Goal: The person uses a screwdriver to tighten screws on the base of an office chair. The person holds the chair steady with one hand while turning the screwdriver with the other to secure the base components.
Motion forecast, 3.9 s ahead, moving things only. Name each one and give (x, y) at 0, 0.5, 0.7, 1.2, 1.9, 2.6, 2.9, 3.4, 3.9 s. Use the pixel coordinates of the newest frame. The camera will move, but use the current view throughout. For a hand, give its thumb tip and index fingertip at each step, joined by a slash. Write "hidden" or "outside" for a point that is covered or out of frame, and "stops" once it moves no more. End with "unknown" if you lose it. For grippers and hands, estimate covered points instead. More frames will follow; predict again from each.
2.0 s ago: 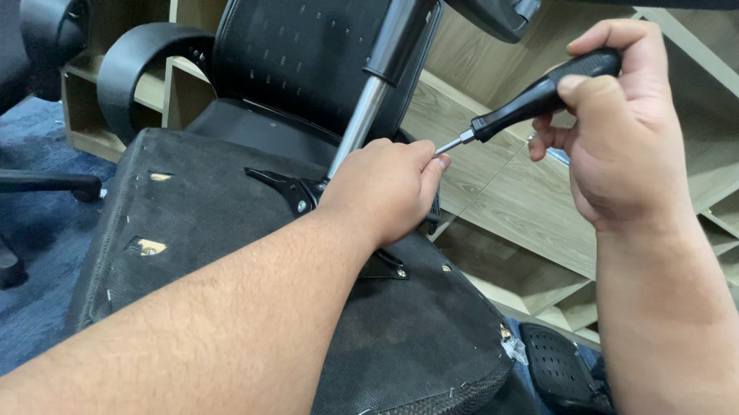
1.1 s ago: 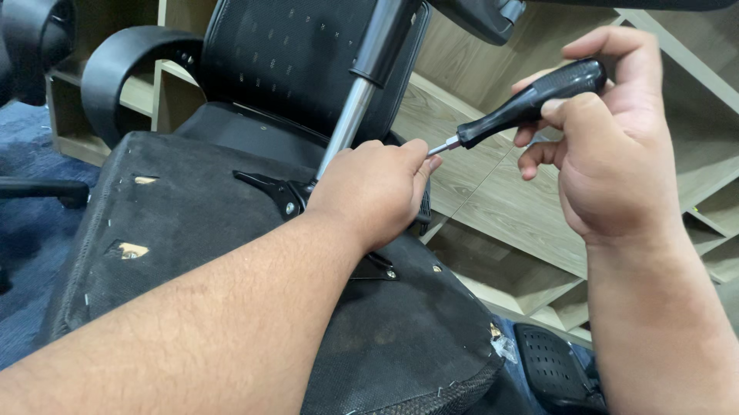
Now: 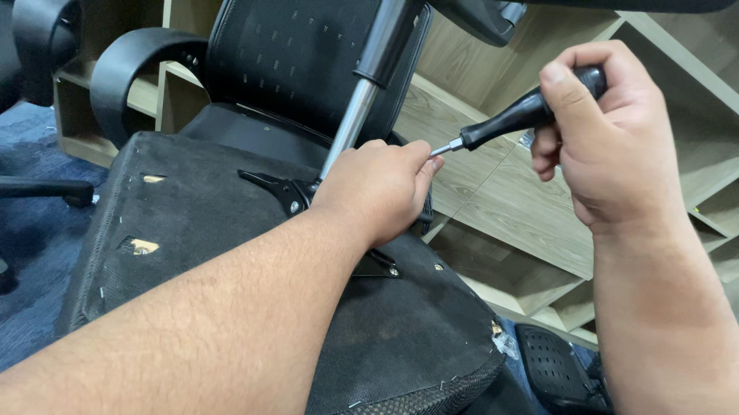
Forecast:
black-handled screwdriver: (487, 130) (486, 128) (486, 132) (485, 131) (489, 118) (481, 121) (482, 120) (542, 97) (496, 192)
left hand: (436, 157)/(418, 172) (435, 157)/(417, 172) (434, 158)/(417, 171) (435, 157)/(417, 172) (412, 177)/(413, 159) (411, 164)/(410, 179) (412, 164)/(410, 182) (412, 176)/(407, 155) (385, 136)/(359, 162)
right hand: (551, 69)/(551, 62) (559, 86)/(558, 71) (554, 93)/(551, 76) (540, 73)/(548, 57) (547, 84)/(571, 48) (541, 84)/(553, 58) (538, 73)/(558, 43) (629, 52)/(635, 48) (531, 184)/(521, 198)

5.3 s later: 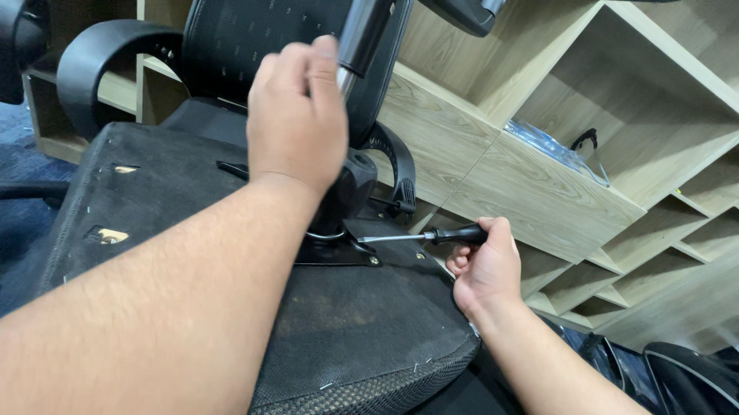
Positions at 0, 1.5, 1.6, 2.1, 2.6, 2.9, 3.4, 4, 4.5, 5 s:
black-handled screwdriver: (443, 235) (428, 232) (428, 233) (425, 242) (424, 244) (428, 243) (425, 243) stops
left hand: (326, 43)/(324, 69) (411, 265)/(406, 207) (407, 269)/(406, 211) (400, 276)/(403, 230) (403, 279)/(395, 244) (402, 279)/(395, 244) stops
right hand: (485, 218)/(481, 229) (463, 216)/(465, 216) (463, 222)/(464, 219) (458, 232)/(458, 235) (465, 231)/(458, 232) (467, 246)/(471, 230) (472, 244)/(467, 236) (460, 235)/(455, 241) (459, 234)/(451, 237) (468, 233)/(454, 237)

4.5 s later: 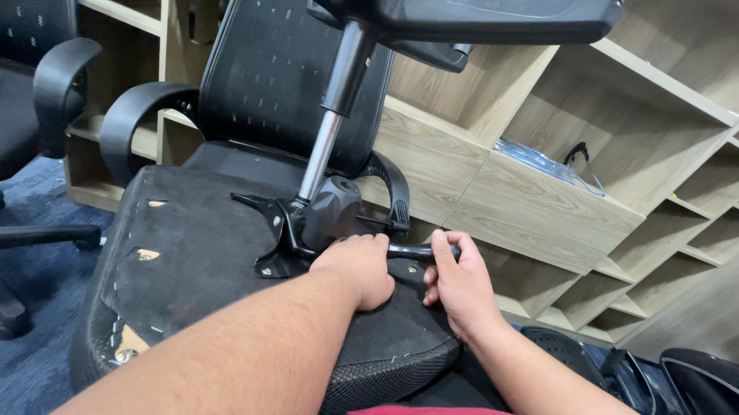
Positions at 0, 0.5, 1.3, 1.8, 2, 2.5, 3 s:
right hand: (436, 238)/(432, 242) (445, 238)/(435, 243) (446, 247)/(447, 237) (447, 250)/(444, 243) (447, 238)/(439, 241) (441, 242)/(437, 241) (437, 241)/(437, 241)

